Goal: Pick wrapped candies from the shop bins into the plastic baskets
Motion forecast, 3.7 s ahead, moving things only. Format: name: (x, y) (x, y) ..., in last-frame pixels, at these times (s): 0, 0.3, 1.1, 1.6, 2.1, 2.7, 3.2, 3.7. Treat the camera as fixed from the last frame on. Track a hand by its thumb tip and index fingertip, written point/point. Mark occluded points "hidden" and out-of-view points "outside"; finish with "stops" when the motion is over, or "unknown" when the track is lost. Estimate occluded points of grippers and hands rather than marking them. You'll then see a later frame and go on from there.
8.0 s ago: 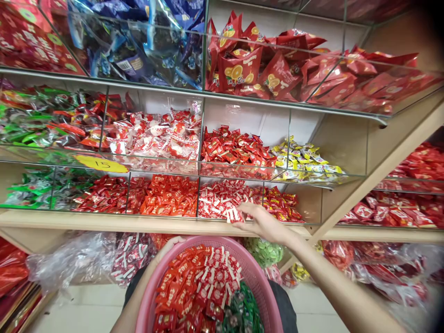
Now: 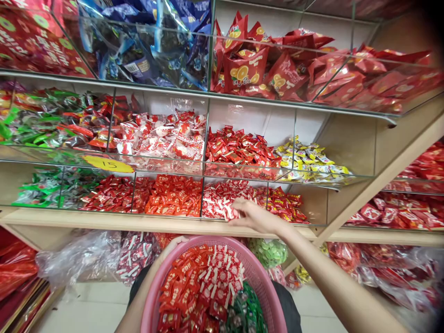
left hand: (181, 241)/(185, 239) (181, 244)/(185, 241) (180, 253)/(190, 242) (181, 256)/(189, 239) (180, 258)/(188, 240) (178, 251)/(185, 243) (183, 242)/(188, 238) (179, 248)/(185, 242)
right hand: (228, 225)/(235, 223) (228, 271)/(229, 265) (233, 263)/(232, 256) (230, 261)/(232, 258) (205, 300)/(207, 270) (234, 212)/(228, 206) (233, 215)/(233, 213) (230, 207)/(234, 205)

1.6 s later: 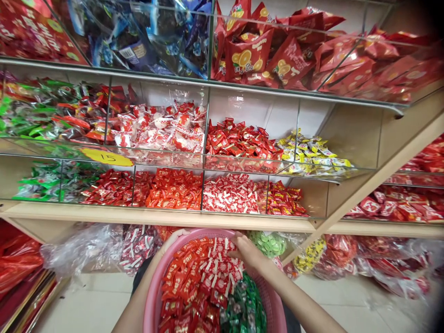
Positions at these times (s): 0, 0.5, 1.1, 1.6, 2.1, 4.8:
left hand: (182, 248)/(190, 232) (181, 250)/(189, 233) (179, 244)/(186, 236) (184, 235)/(189, 231) (180, 241)/(185, 235) unknown
right hand: (230, 253)/(232, 250) (206, 289)/(207, 262) (234, 205)/(228, 199) (233, 209)/(233, 207) (231, 201)/(234, 199) (232, 211)/(227, 205)

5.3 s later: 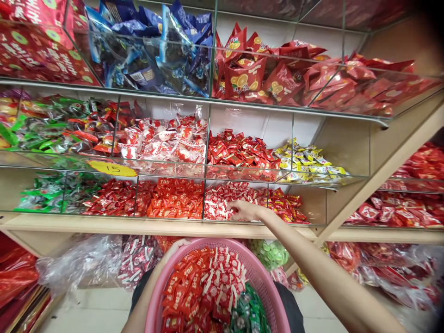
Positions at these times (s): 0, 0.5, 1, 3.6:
red-and-white wrapped candy: (232, 211) (233, 202) (217, 272) hidden
right hand: (232, 219)/(228, 214) (234, 209)/(231, 202) (217, 285)/(218, 276) (222, 214)/(220, 209)

